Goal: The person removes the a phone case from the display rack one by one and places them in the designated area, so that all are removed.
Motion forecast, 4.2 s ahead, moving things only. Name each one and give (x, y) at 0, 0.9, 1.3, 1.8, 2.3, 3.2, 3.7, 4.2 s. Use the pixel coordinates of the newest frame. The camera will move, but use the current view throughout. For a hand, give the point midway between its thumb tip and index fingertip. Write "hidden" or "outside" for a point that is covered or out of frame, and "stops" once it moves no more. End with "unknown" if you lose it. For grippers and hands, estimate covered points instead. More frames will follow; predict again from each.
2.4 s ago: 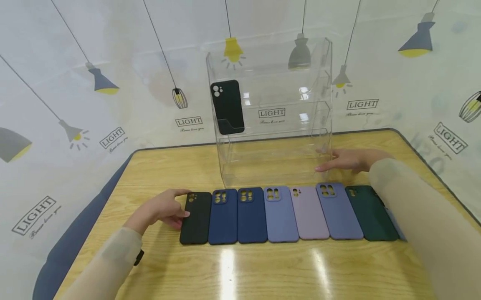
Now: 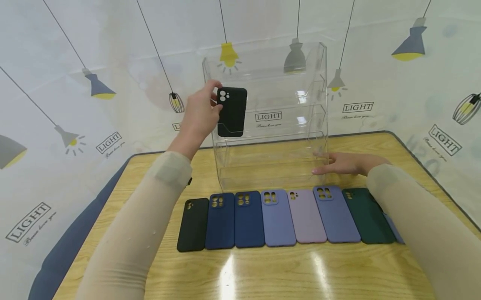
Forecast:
black phone case: (232, 112) (237, 106) (228, 94) (211, 99) (183, 137) (157, 200) (161, 224) hidden
left hand: (223, 99) (228, 94) (217, 85) (198, 88) (173, 119) (155, 180) (160, 201) unknown

